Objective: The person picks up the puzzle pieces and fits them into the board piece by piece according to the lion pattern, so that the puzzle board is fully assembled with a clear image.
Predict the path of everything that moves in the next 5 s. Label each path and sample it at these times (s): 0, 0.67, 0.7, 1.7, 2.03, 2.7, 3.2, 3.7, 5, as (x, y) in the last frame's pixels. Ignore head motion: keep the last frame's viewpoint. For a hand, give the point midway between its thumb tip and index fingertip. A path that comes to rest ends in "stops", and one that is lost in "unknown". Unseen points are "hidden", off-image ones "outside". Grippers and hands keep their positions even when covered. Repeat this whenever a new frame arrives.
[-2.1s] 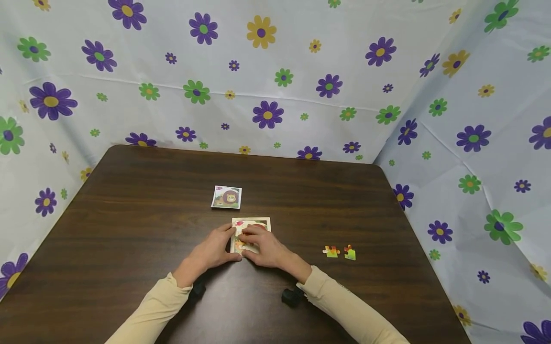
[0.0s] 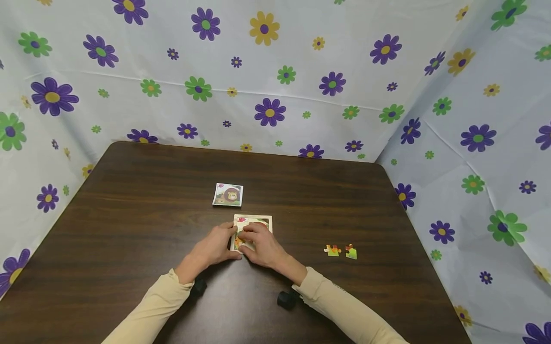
orange, yellow and green puzzle edge piece: (332, 250) (332, 250) (332, 250) (332, 250) (332, 250) (332, 250) (332, 250) (331, 252) (309, 236)
right hand: (237, 245) (235, 249) (235, 249) (234, 248) (235, 247) (237, 246) (288, 221) (327, 244) (304, 238)

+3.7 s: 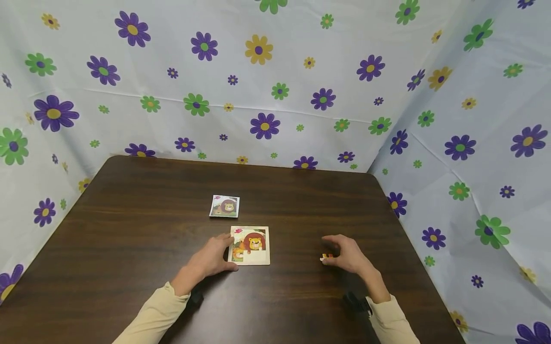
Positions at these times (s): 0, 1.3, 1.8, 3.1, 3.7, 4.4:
orange, yellow and green puzzle edge piece: (327, 259) (304, 243) (258, 247) (252, 254) stops
right hand: (323, 251) (300, 245) (258, 247) (247, 255) stops

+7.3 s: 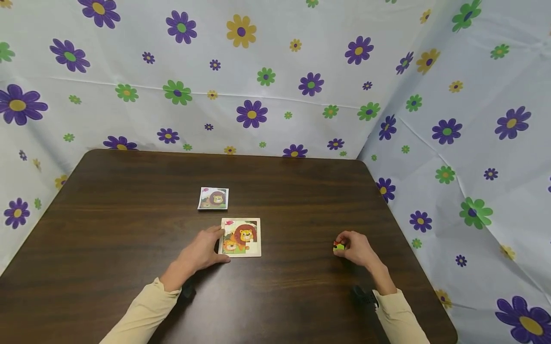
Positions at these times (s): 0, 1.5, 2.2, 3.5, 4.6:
green and red puzzle corner piece: (339, 247) (286, 233) (255, 241) (252, 246) (252, 247)
right hand: (337, 250) (283, 235) (249, 245) stops

